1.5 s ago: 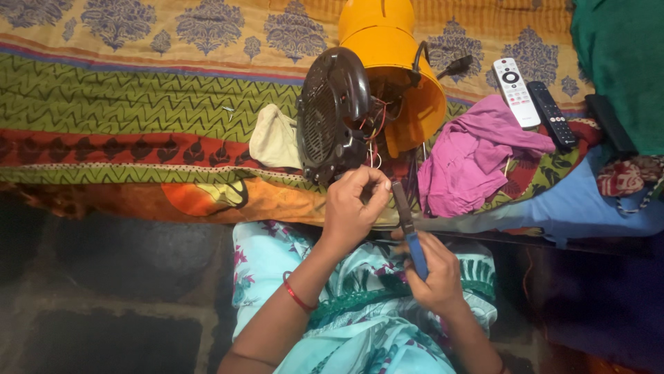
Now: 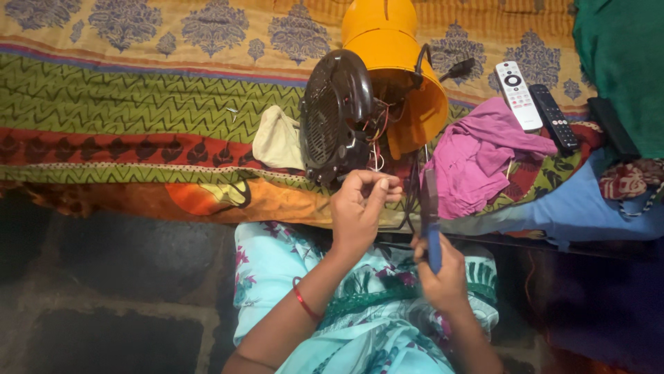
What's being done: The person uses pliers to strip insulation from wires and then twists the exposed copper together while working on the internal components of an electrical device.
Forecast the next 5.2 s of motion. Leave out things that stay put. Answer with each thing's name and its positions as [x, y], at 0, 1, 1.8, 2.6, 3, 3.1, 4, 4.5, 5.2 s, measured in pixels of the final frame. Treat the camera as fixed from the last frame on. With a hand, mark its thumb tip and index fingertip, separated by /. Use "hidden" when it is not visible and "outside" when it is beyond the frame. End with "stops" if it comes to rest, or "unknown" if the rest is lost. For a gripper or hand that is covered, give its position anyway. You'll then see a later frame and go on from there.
blue-handled pliers: [432, 222] [408, 232] [408, 232] [410, 229] [430, 222] [425, 223] [410, 228] [415, 222] [419, 225]
right hand: [422, 259]/[421, 254] [408, 281]/[398, 260] [407, 278]/[394, 258] [407, 272]/[403, 268] [416, 261]/[415, 255] [415, 265]/[412, 254] [417, 267]/[406, 245] [409, 260]/[407, 256] [411, 263]/[406, 249]

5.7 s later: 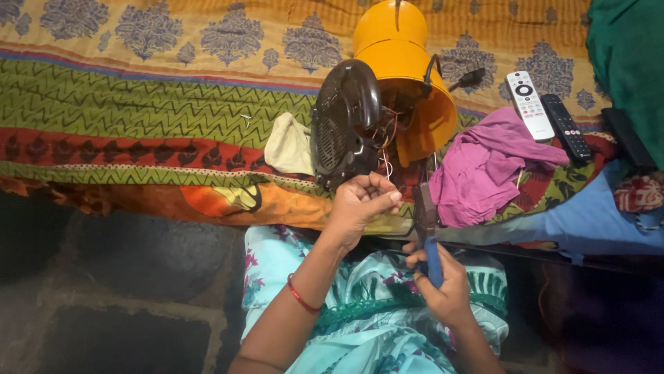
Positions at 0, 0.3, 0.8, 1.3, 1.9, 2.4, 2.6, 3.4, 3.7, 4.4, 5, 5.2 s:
blue-handled pliers: [428, 237] [428, 237] [434, 236] [436, 238] [428, 251] [422, 265] [422, 265] [421, 260] stops
left hand: [395, 195]/[391, 191] [397, 199]/[390, 190] [391, 201]/[396, 192] [378, 204]/[388, 196] [394, 193]/[399, 190] [395, 193]/[394, 185] [390, 196]/[392, 190] [388, 200]/[391, 191] [384, 201]/[390, 192] [385, 200]/[389, 192] stops
right hand: [419, 273]/[414, 261] [419, 273]/[413, 260] [421, 272]/[417, 259] [423, 272]/[419, 260] [423, 302]/[413, 282] [441, 323]/[422, 301] [447, 322]/[424, 301] [446, 312]/[420, 293] [450, 313]/[422, 294] [451, 311]/[424, 295] [437, 308]/[431, 297] [434, 309]/[429, 296]

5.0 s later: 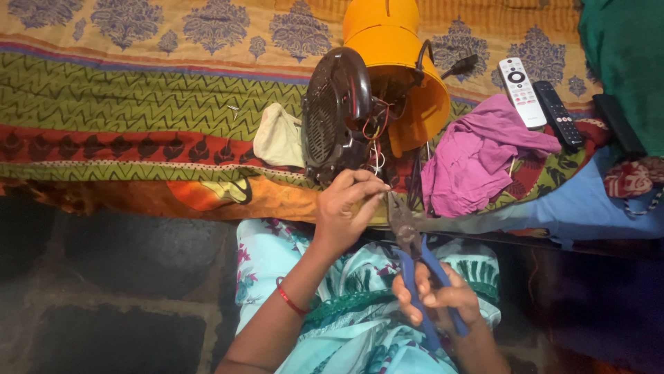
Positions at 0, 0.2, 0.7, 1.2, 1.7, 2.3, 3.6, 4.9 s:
blue-handled pliers: [414, 253] [412, 252] [402, 251] [398, 251] [405, 249] [396, 248] [397, 253] [400, 241]
left hand: [378, 195]/[382, 187] [382, 191]/[381, 186] [381, 187]/[381, 182] [385, 184]/[385, 180] [397, 185]/[399, 183] [388, 174]/[393, 187] [395, 173]/[395, 184] [389, 174]/[391, 180]
right hand: [432, 301]/[425, 290] [429, 303]/[423, 290] [412, 302]/[409, 287] [397, 303]/[397, 289] [394, 296]/[393, 283] [387, 284]/[383, 278] [385, 301]/[387, 291] [394, 278]/[391, 273]

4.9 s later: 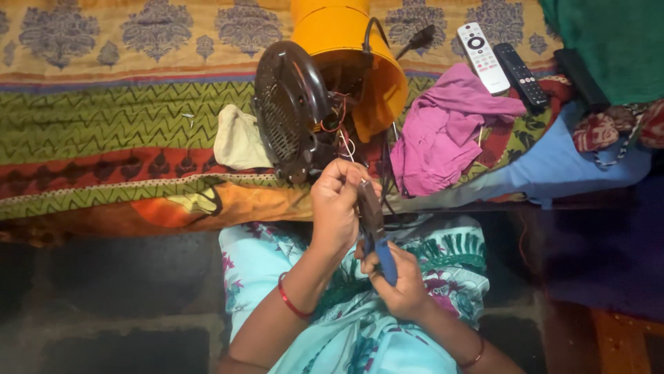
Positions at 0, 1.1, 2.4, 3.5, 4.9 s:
blue-handled pliers: [377, 235] [381, 238] [391, 235] [392, 232] [412, 205]
right hand: [374, 272]/[370, 268] [383, 261]/[372, 244] [391, 285]/[370, 256] [390, 275]/[376, 253] [404, 243]/[400, 219]

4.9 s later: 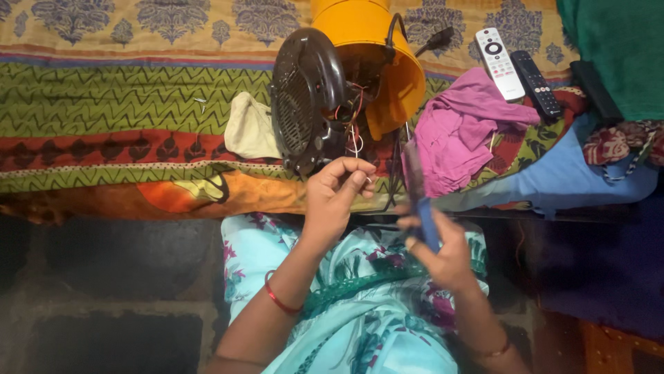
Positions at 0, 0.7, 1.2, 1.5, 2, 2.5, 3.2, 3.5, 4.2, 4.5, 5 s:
blue-handled pliers: [421, 203] [446, 139] stops
thin white wire: [355, 145] [356, 149] [357, 152] [354, 153] [355, 154] [355, 155] [356, 154] [358, 154] [366, 158] [367, 156] [360, 153]
left hand: [363, 172]/[371, 169] [364, 176]/[369, 171] [369, 179]/[371, 176] [364, 182]/[371, 176] [361, 187]/[370, 179] [362, 191]/[374, 180] [365, 189]/[373, 180] [369, 188]/[375, 181] [359, 190]/[370, 181] [361, 185]/[366, 177] [366, 181]/[363, 177]
right hand: [410, 241]/[407, 216] [432, 164]/[450, 144] [392, 182]/[391, 176] [386, 183]/[386, 180] [384, 189]/[386, 184] [384, 191]/[386, 188] [386, 191]/[386, 187] [387, 191]/[384, 190] [384, 187]/[379, 191] [383, 183]/[375, 183] [381, 189]/[381, 179]

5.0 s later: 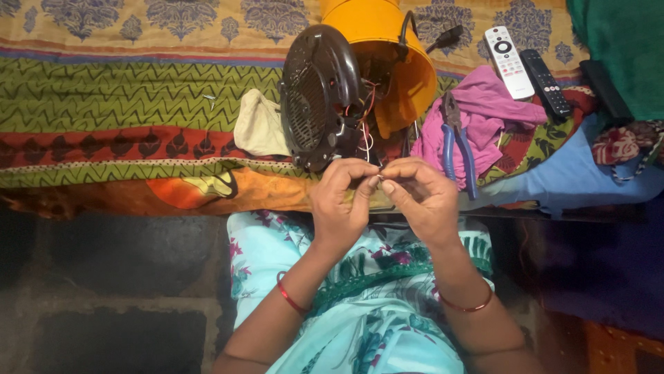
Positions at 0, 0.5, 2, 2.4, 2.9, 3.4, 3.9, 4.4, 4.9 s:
left hand: [373, 176]/[370, 172] [372, 176]/[369, 173] [380, 184]/[374, 183] [379, 184]/[374, 183] [380, 187]/[374, 185] [379, 182]/[380, 175] [380, 181]/[379, 173] [380, 183]/[376, 178] [381, 183]/[374, 179]

